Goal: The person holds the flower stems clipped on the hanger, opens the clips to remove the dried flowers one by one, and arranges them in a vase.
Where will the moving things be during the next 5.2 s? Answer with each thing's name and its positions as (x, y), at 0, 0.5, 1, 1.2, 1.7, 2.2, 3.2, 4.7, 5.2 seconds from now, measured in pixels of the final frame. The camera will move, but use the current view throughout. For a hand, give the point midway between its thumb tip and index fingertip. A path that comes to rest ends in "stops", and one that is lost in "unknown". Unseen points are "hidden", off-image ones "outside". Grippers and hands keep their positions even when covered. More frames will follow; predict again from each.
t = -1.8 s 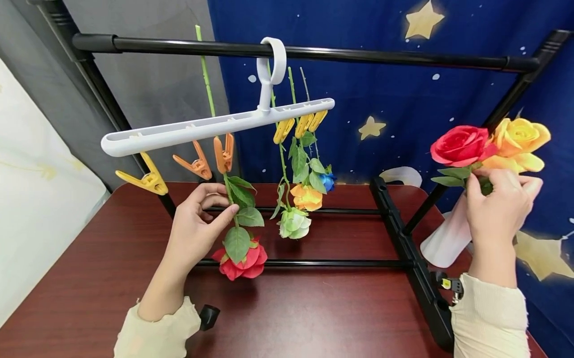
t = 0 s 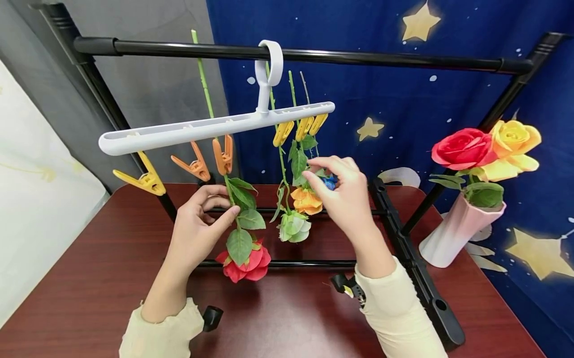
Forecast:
large red rose: (240, 241) (240, 241) (240, 241) (240, 241) (234, 245) (213, 265) (176, 310) (185, 302) (217, 288)
white clip hanger: (252, 119) (252, 119) (252, 119) (253, 120) (246, 119) (239, 120) stops
orange clip: (223, 156) (223, 156) (223, 156) (221, 151) (214, 151) (209, 156) (206, 149) stops
left hand: (229, 201) (229, 201) (229, 200) (228, 200) (223, 205) (207, 224) (178, 273) (207, 280) (247, 280)
right hand: (300, 169) (238, 157) (215, 152) (212, 154) (209, 157) (199, 154) (199, 151) (283, 257) (285, 287)

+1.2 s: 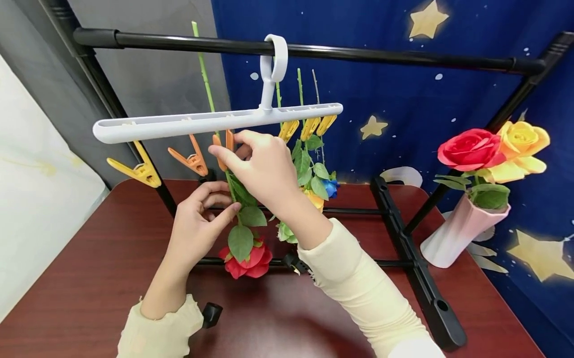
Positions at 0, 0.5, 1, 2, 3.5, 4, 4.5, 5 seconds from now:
large red rose: (241, 239) (236, 243) (214, 263) (177, 308) (186, 300) (219, 287) (243, 278) (255, 277)
white clip hanger: (257, 116) (250, 115) (242, 117) stops
orange clip: (223, 148) (217, 148) (212, 153) (210, 146) stops
left hand: (230, 198) (225, 203) (208, 222) (179, 272) (208, 279) (249, 279) (270, 283) (273, 278)
right hand: (214, 151) (212, 154) (202, 151) (201, 148) (286, 257) (288, 288) (285, 278) (281, 275)

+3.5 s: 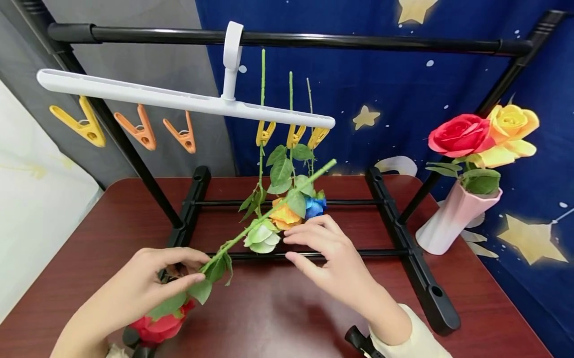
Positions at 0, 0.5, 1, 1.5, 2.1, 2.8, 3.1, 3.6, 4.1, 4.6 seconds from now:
large red rose: (181, 297) (213, 283) (238, 273) (251, 272) (255, 269) (255, 256) (262, 250) (287, 239) (319, 196) hidden
left hand: (202, 275) (242, 274) (264, 276) (267, 272) (268, 269) (248, 219) (240, 202) (248, 168) (254, 167) unknown
right hand: (279, 250) (280, 281) (278, 271) (276, 269) (279, 269) (303, 252) (318, 247) (349, 236) (387, 205) unknown

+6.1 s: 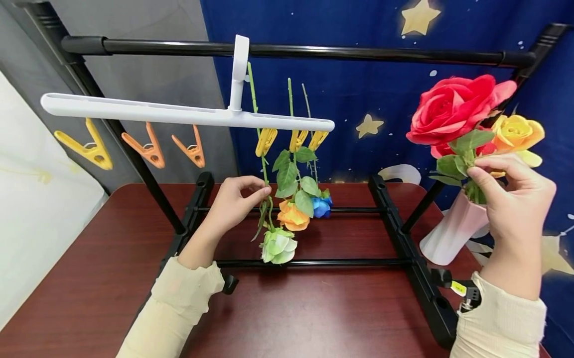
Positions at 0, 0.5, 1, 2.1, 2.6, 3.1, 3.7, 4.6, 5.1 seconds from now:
large red rose: (461, 125) (466, 132) (492, 136) hidden hidden (481, 148) (486, 161) (506, 159) (506, 159)
pale green-white rose: (276, 233) (269, 238) (263, 239) (252, 245) stops
left hand: (265, 190) (263, 193) (261, 193) (254, 194) (255, 194) (253, 194) (253, 196) (257, 200) (258, 200)
right hand: (471, 161) (472, 168) (483, 177) unknown

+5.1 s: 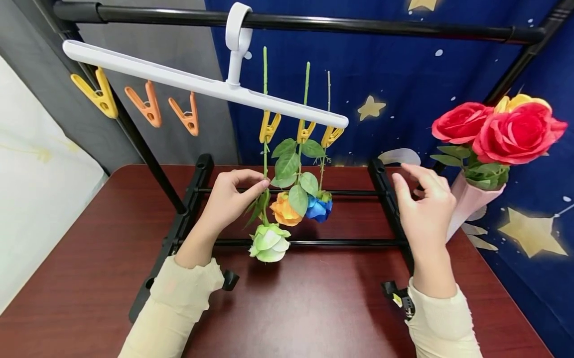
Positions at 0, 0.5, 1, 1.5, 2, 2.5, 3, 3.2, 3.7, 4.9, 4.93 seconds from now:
pale green-white rose: (268, 229) (268, 229) (268, 229) (276, 224) (270, 226) (263, 227) (247, 229) (244, 233) (226, 251) (164, 279) (164, 279)
white clip hanger: (226, 92) (226, 92) (226, 92) (226, 92) (226, 92) (220, 95) (221, 96) (216, 97) stops
left hand: (262, 182) (263, 183) (264, 184) (267, 186) (265, 188) (261, 190) (248, 195) (244, 200) (228, 218) (163, 258) (165, 259)
right hand: (395, 169) (340, 161) (293, 143) (266, 129) (261, 128) (267, 136) (268, 135) (265, 131) (266, 129) (275, 196) (276, 198)

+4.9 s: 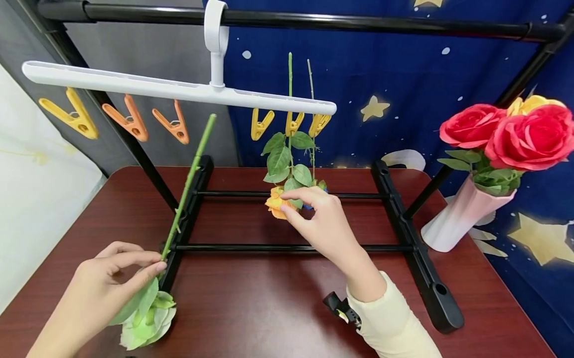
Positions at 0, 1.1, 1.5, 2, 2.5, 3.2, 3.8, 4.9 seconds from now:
pale green-white rose: (152, 294) (244, 268) (261, 256) (266, 245) (266, 242) (283, 237) (313, 212) (328, 159)
left hand: (158, 267) (259, 245) (284, 235) (285, 233) (286, 234) (275, 203) (260, 168) (293, 186)
right hand: (274, 203) (270, 243) (288, 225) (287, 230) (288, 233) (317, 227) (367, 213) (401, 168)

